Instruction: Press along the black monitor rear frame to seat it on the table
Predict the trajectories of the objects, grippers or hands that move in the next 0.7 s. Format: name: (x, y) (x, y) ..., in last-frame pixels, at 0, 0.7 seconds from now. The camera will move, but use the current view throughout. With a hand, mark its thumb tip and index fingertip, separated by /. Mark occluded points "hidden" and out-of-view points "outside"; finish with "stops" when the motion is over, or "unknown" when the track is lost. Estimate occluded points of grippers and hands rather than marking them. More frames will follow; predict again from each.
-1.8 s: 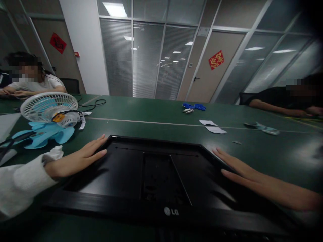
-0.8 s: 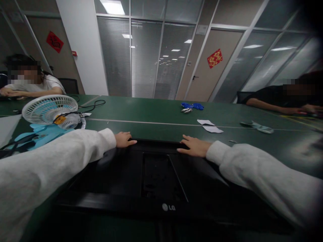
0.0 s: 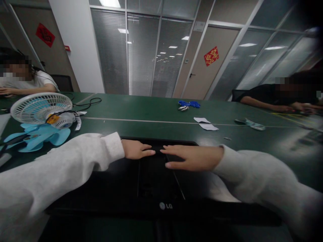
left hand: (154, 155)/(153, 149) (142, 229)/(163, 218)
right hand: (170, 166)/(163, 153) (203, 206)/(171, 191)

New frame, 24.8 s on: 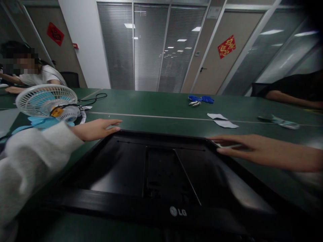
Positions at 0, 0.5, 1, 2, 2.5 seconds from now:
left hand: (121, 130)/(122, 123) (132, 138)/(131, 130) (149, 144)/(149, 133) (146, 142)/(150, 142) outside/(165, 237)
right hand: (220, 152)/(210, 140) (191, 145)/(191, 137) (166, 144)/(165, 134) (178, 152)/(168, 139) (204, 236)/(168, 209)

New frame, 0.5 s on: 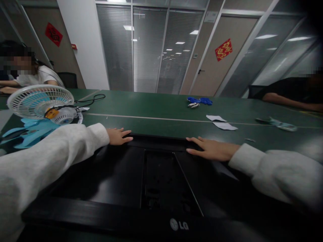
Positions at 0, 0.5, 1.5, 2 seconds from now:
left hand: (130, 141)/(129, 133) (148, 147)/(148, 136) (145, 146)/(148, 146) outside
right hand: (191, 148)/(191, 140) (165, 147)/(164, 137) (178, 157)/(168, 143) outside/(169, 226)

